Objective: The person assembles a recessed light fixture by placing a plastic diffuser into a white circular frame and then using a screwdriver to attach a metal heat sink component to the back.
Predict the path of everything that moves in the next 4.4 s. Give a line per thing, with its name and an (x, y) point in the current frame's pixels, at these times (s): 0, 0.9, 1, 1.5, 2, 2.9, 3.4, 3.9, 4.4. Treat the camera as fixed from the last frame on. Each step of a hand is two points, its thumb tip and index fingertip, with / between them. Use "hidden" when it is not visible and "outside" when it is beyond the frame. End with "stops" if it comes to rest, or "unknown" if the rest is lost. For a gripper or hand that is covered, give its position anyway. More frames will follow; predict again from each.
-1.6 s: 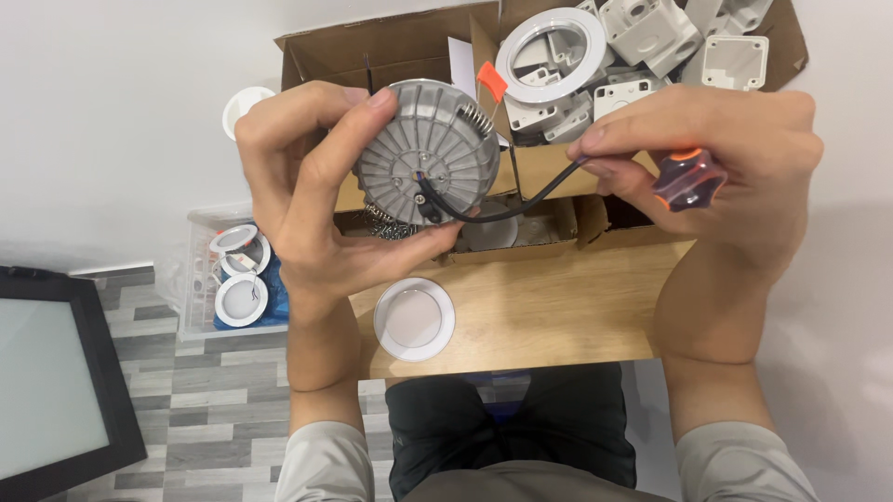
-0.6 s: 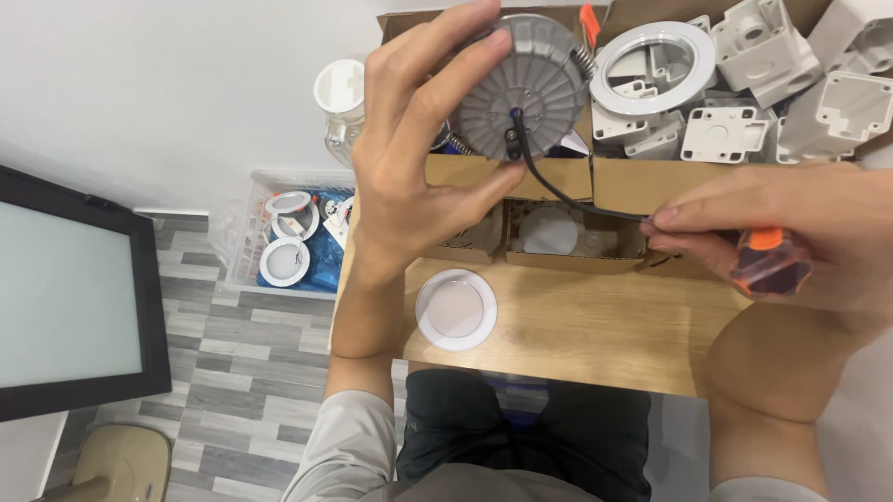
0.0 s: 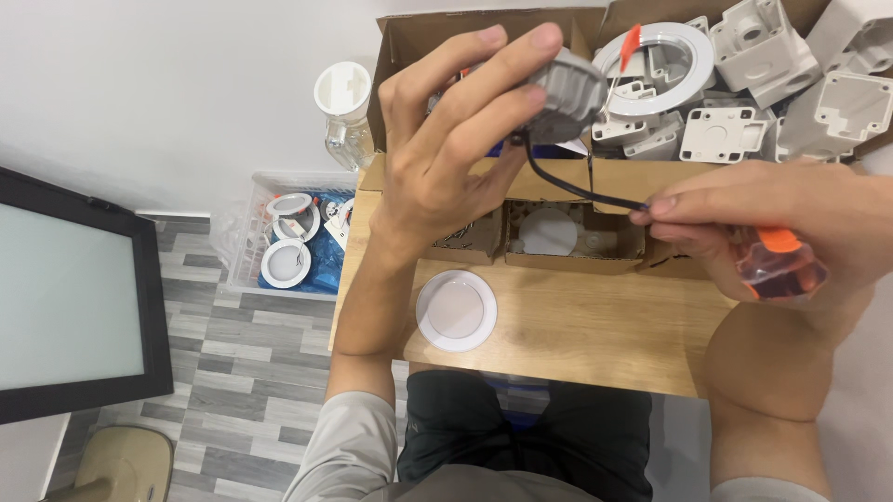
grey metal LED heat sink housing with black cable and orange clips: (547, 95) (532, 173) (526, 173) (464, 176) (406, 142) (402, 161) (400, 191) (434, 113) (449, 45)
orange-handled screwdriver: (776, 262) (773, 327) (774, 328) (761, 323) (738, 317) (522, 314) (523, 302) stops
left hand: (511, 106)/(531, 95) (526, 269)/(504, 81) (490, 250)/(516, 56) (361, 152)/(542, 117) (422, 227)/(394, 68) (401, 234)/(328, 117) (379, 238)/(332, 117) (444, 188)/(388, 62) (450, 80)/(448, 16)
right hand: (695, 247)/(657, 204) (658, 309)/(647, 280) (656, 311)/(647, 282) (645, 309)/(640, 274) (634, 317)/(626, 269) (484, 326)/(476, 329) (469, 320)/(467, 308) (460, 328)/(464, 307) (457, 344)/(454, 299)

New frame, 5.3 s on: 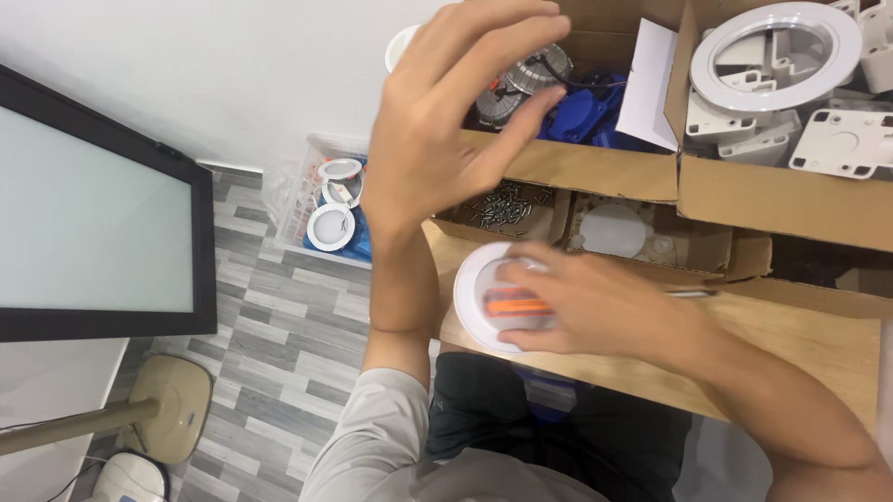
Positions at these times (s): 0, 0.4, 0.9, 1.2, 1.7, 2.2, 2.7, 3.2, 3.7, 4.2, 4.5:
orange-handled screwdriver: (558, 300) (707, 260) (741, 214) (787, 203) (773, 203) (649, 210) (837, 162) outside outside outside outside
white circular trim ring: (505, 296) (656, 195) (701, 137) (663, 86) (596, 55) (595, 49) (656, 78) (710, 131) (732, 157) (760, 184) (754, 229)
frosted plastic diffuser disc: (508, 293) (667, 206) (733, 157) (775, 143) (716, 200) (647, 236) stops
left hand: (559, 77)/(562, 34) (613, 183)/(641, 104) (652, 126)/(698, 108) (610, 90)/(669, 58) (544, 48)/(597, 11) (530, 61)/(581, 11) (587, 121)/(634, 76) (613, 143)/(655, 118) (592, 160)/(635, 189) (598, 214)/(612, 273) (583, 236)/(602, 285)
right hand: (510, 342)/(504, 284) (605, 248)/(680, 181) (629, 212)/(722, 121) (658, 198)/(779, 100) (717, 172)/(721, 164) (646, 221)/(642, 198) (716, 146)/(780, 67) (777, 114)/(828, 103) (815, 158)/(874, 159) (826, 230)/outside (878, 276)/outside

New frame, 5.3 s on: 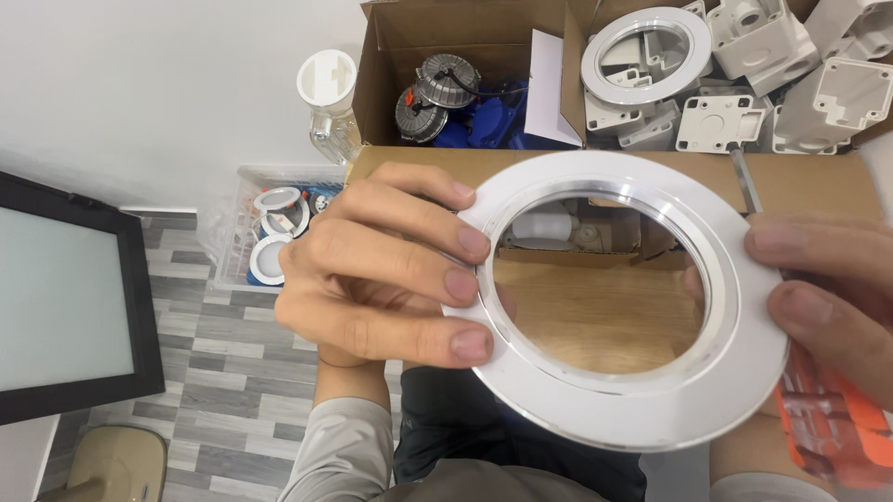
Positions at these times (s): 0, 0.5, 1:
orange-handled screwdriver: (816, 397) (838, 382) (807, 315)
white circular trim ring: (614, 298) (634, 323) (616, 240)
left hand: (490, 325)/(484, 340) (484, 317)/(471, 335) (511, 311)/(462, 271)
right hand: (794, 312)/(764, 243) (820, 295)/(751, 251) (762, 247)/(692, 282)

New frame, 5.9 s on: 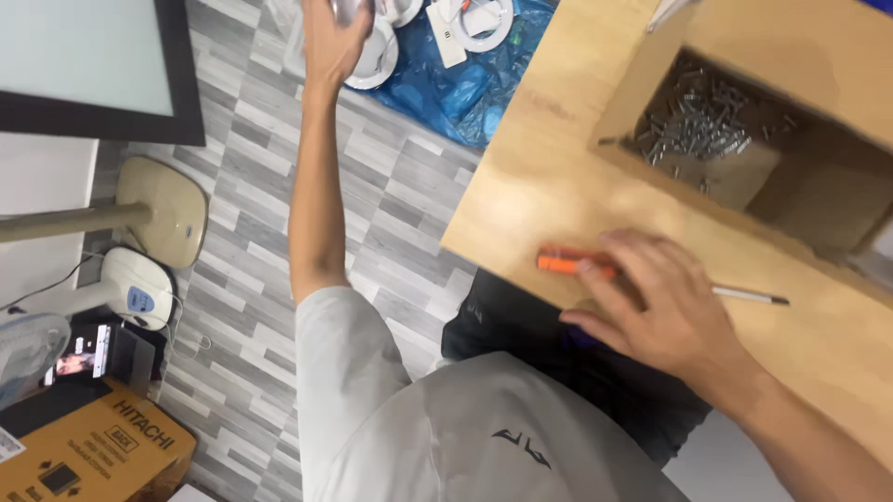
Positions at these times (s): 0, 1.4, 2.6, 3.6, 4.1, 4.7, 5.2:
orange-handled screwdriver: (649, 276) (639, 274) (639, 274) (639, 274) (647, 280) (888, 409) (858, 405)
grey metal LED heat sink housing with orange clips: hidden (787, 444) (845, 428) (578, 363) (526, 332) (640, 323) (666, 329)
white round light cover with diffuser: hidden (751, 416) (785, 391) (777, 377) stops
right hand: (561, 316)/(586, 265) (791, 459)/(792, 395) outside/(890, 403) (648, 349)/(663, 307) (599, 291)/(613, 263) outside outside

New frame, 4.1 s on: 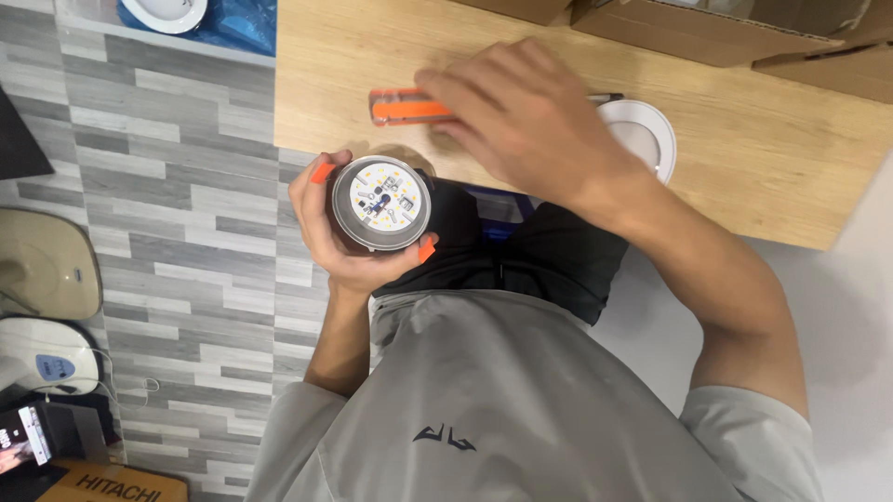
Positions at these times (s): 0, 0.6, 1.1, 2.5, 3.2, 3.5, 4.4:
orange-handled screwdriver: (486, 103) (737, 152) (711, 159) (671, 206) (685, 223) (673, 226) (624, 239)
grey metal LED heat sink housing with orange clips: (381, 202) (501, 158) (529, 157) (534, 153) stops
left hand: (440, 240)/(331, 162) (526, 198)/(482, 110) (549, 191)/(516, 112) (557, 192)/(514, 113) (554, 193)/(512, 112) (555, 190)/(512, 112) (558, 183)/(512, 105)
right hand: (434, 127)/(429, 82) (867, 183)/(834, 104) (802, 169)/(782, 114) (789, 248)/(668, 184) (721, 279)/(692, 211) (750, 290)/(681, 227) (703, 308)/(616, 213)

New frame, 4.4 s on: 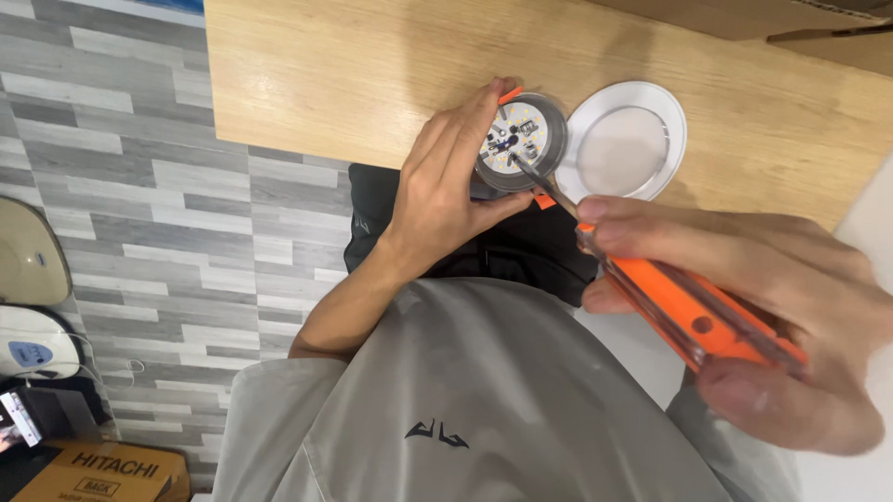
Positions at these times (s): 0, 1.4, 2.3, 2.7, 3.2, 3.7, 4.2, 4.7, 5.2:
orange-handled screwdriver: (621, 258) (643, 202) (622, 255) (651, 243) (718, 200) (731, 194) (737, 190) (742, 183) (734, 169)
left hand: (546, 178)/(493, 90) (545, 181)/(490, 101) (544, 175)/(491, 101) (542, 181)/(490, 103) stops
right hand: (716, 371)/(614, 238) (646, 264)/(619, 198) (738, 371)/(621, 258) (778, 338)/(659, 228) (785, 246)/(778, 199) (796, 232)/(788, 186) (795, 221)/(792, 182) (823, 219)/(807, 168) (809, 206)/(806, 159)

